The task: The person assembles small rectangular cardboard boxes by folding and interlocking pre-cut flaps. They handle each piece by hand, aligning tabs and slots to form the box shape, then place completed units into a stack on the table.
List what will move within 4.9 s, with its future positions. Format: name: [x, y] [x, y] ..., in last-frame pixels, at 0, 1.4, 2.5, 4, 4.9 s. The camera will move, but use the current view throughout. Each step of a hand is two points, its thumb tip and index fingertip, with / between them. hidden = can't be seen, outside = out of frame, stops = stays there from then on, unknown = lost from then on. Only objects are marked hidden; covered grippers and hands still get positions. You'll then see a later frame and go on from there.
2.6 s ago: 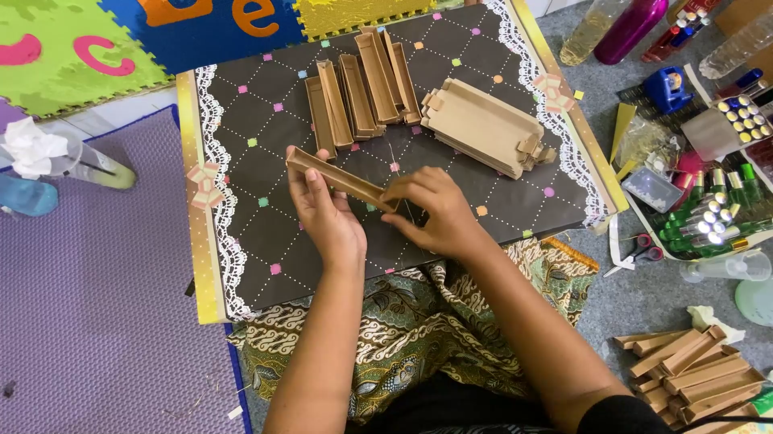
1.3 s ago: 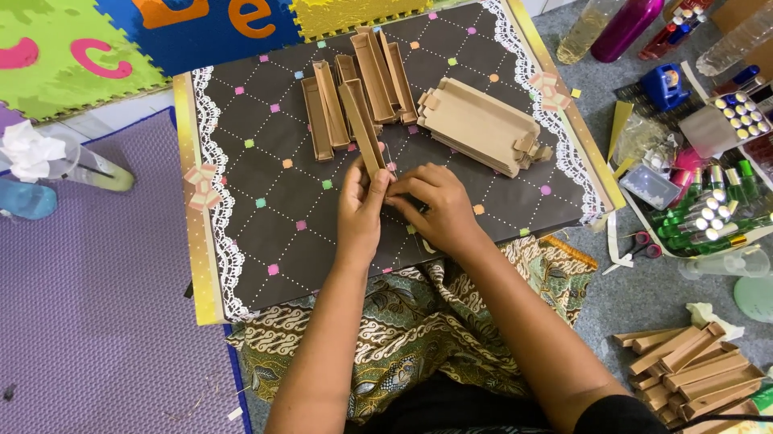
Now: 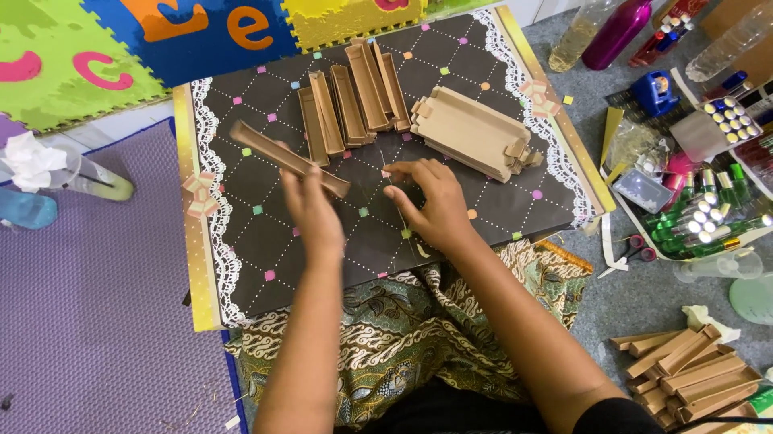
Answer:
narrow brown cardboard box: [290, 158] [272, 113] [282, 114] [280, 123] [282, 122]
narrow brown cardboard box: [312, 127] [312, 127] [297, 109] stops
narrow brown cardboard box: [326, 112] [326, 112] [315, 111] [317, 107] [318, 90]
narrow brown cardboard box: [348, 105] [348, 105] [348, 105] [348, 105] [351, 89]
left hand: [314, 161]/[289, 145] [267, 119]/[261, 128] [336, 161]/[317, 126] [300, 163]/[297, 160] [359, 137]/[357, 135]

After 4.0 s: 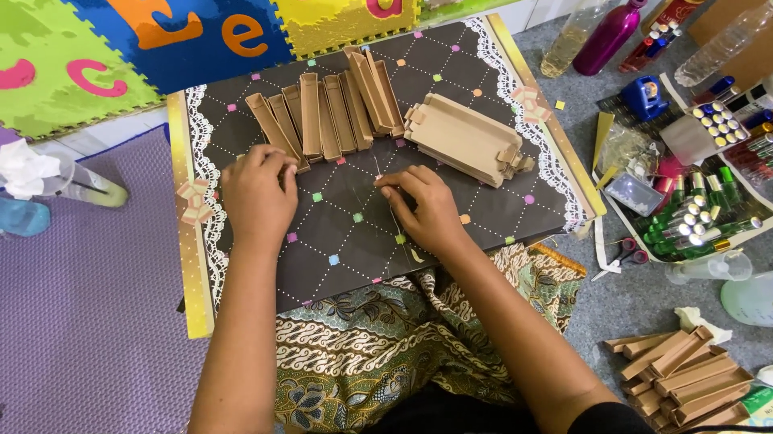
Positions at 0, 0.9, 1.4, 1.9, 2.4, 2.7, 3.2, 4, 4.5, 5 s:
narrow brown cardboard box: [273, 130] [275, 129] [275, 129] [254, 86] [261, 116] [314, 94] [309, 93] hidden hidden hidden
narrow brown cardboard box: [286, 124] [286, 124] [291, 112] [275, 84] [281, 116] stops
narrow brown cardboard box: [310, 115] [310, 98] [314, 107] [314, 107] [314, 107] hidden hidden hidden hidden hidden
narrow brown cardboard box: [356, 111] [342, 98] [342, 108] [342, 108] [342, 108] [342, 108] [349, 86] [352, 108] [346, 83] [345, 82]
narrow brown cardboard box: [368, 92] [368, 92] [368, 92] [368, 92] [368, 92] [368, 92] [368, 92] [368, 92] [368, 92] [363, 76]
left hand: [293, 169]/[291, 166] [352, 144]/[350, 141] [366, 144]/[353, 143] [298, 133]/[282, 132] [297, 157]/[285, 151] [327, 139]/[332, 137] [377, 137]/[375, 118] [335, 141]/[333, 140] [368, 122]/[363, 114] [364, 99]/[362, 100]
right hand: [384, 187]/[381, 185] [384, 187]/[381, 185] [385, 187]/[382, 186] [385, 188]/[380, 187] [384, 188]/[381, 187] [384, 188]/[381, 186] [386, 188]/[382, 187] [384, 188]/[381, 187] [385, 188]/[380, 187] [404, 137]/[391, 120]

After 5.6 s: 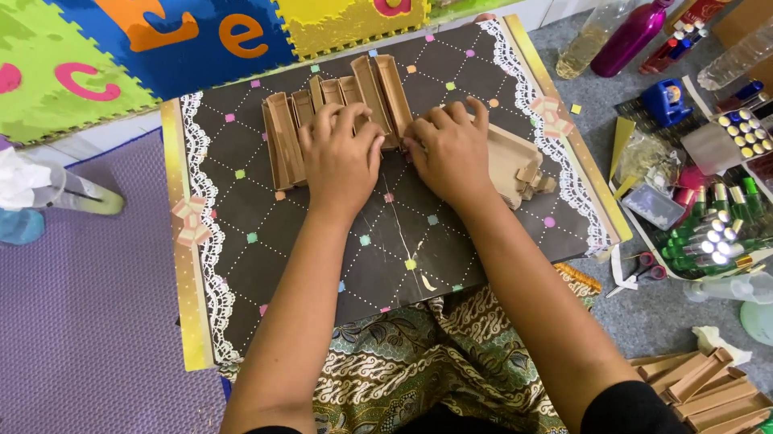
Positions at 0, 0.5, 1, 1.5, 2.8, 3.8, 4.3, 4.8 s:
narrow brown cardboard box: [284, 139] [284, 139] [284, 139] [284, 139] [269, 138] [370, 87] [367, 106] [367, 106]
narrow brown cardboard box: [351, 94] [351, 94] [356, 116] [358, 112] [357, 113] hidden hidden hidden
narrow brown cardboard box: [371, 96] [376, 100] [377, 112] [375, 101] [377, 112] hidden hidden hidden
left hand: [379, 136]/[376, 138] [393, 162]/[387, 146] [367, 173]/[362, 145] [369, 169]/[363, 151] [270, 156]/[260, 148] [369, 108]/[357, 96] [300, 132]/[299, 117] [314, 186]/[315, 173]
right hand: [409, 140]/[415, 136] [413, 155]/[413, 139] [397, 167]/[389, 131] [389, 144]/[392, 139] [419, 132]/[418, 118] [426, 132]/[424, 122] [391, 156]/[394, 137] [398, 153]/[401, 148]

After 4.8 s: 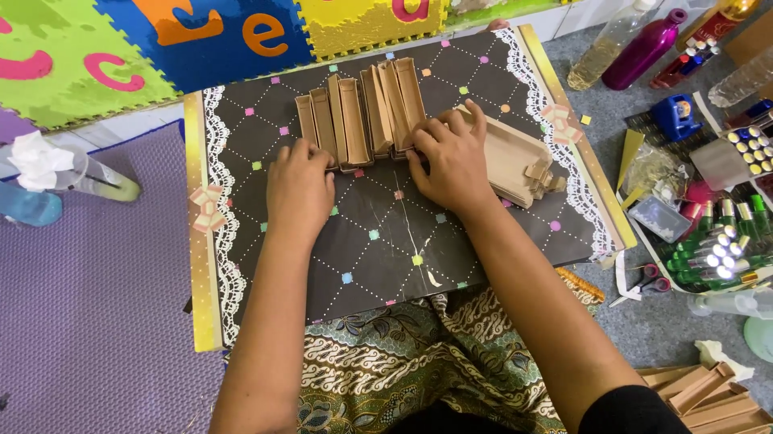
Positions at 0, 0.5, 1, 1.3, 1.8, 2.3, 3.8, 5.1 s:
pre-cut cardboard box blank: [507, 157] [507, 157] [507, 157] [507, 157] [500, 152] [496, 161] [415, 221] [418, 226]
left hand: [327, 180]/[329, 168] [318, 147]/[314, 145] [353, 168]/[362, 151] [410, 129]/[436, 118] [449, 151]/[444, 145] [485, 209]/[487, 176] [395, 246]/[375, 227] [402, 234]/[404, 227]
right hand: [410, 152]/[413, 147] [418, 153]/[412, 131] [442, 144]/[427, 112] [499, 137]/[493, 97] [496, 194]/[501, 169] [511, 196]/[505, 191] [450, 245]/[461, 231] [439, 222]/[437, 217]

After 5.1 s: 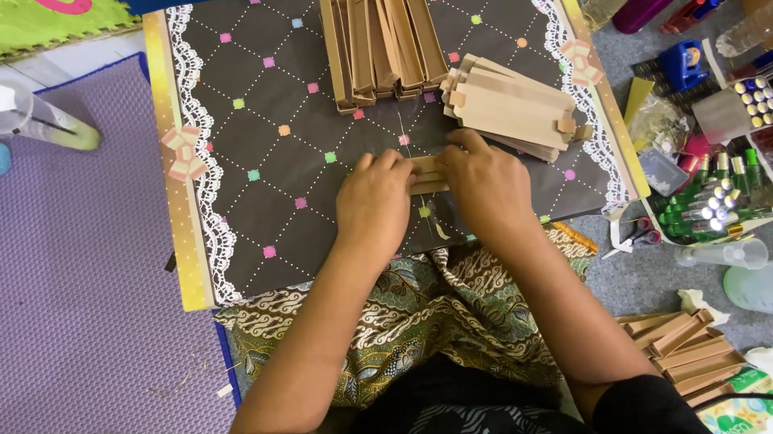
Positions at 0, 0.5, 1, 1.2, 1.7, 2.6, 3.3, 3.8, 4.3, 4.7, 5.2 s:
pre-cut cardboard box blank: [428, 174] [425, 180] [423, 185] [428, 180] [427, 181] [426, 174] [429, 185] [425, 153] [427, 176] [423, 184] [420, 193]
left hand: [410, 182]/[411, 175] [408, 176]/[404, 173] [407, 209]/[409, 183] [396, 193]/[406, 179] [398, 193]/[400, 194] [408, 183]/[406, 179] [422, 192]/[407, 195] [415, 161]/[390, 105] [410, 144]/[400, 110] [400, 118]/[406, 119] [400, 119]/[401, 126]
right hand: [451, 170]/[448, 164] [441, 166]/[449, 170] [462, 204]/[443, 184] [458, 184]/[454, 186] [448, 190]/[449, 184] [456, 199]/[435, 177] [443, 176]/[436, 168] [419, 140]/[432, 121] [432, 145]/[432, 106] [428, 140]/[432, 116] [418, 146]/[422, 129]

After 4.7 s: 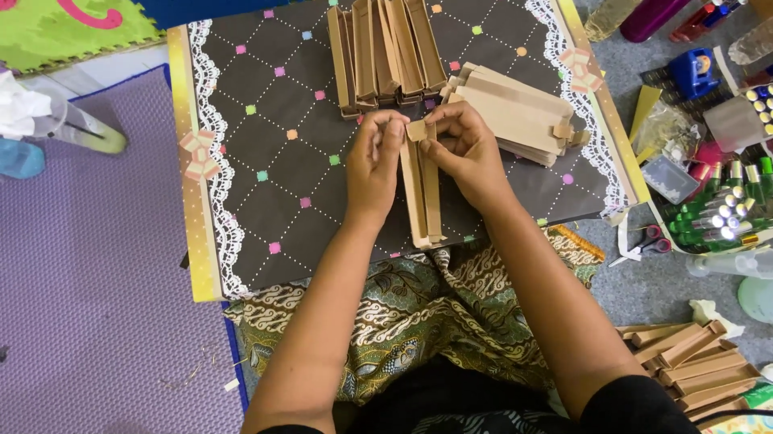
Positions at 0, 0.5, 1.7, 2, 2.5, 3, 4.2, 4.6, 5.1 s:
pre-cut cardboard box blank: [420, 184] [418, 193] [421, 195] [422, 193] [432, 196] [398, 150] [425, 175] [423, 188] [421, 196]
left hand: [396, 121]/[403, 122] [398, 122]/[399, 129] [405, 127]/[403, 119] [408, 127]/[411, 129] [421, 145]/[416, 131] [355, 116]/[352, 111] [416, 139]/[410, 109] [403, 132]/[408, 125] [398, 137]/[389, 112]
right hand: [426, 143]/[430, 120] [416, 149]/[420, 132] [419, 140]/[414, 134] [417, 143]/[419, 122] [427, 125]/[426, 128] [401, 172]/[407, 118] [414, 151]/[435, 104] [411, 155]/[422, 124] [437, 131]/[417, 129]

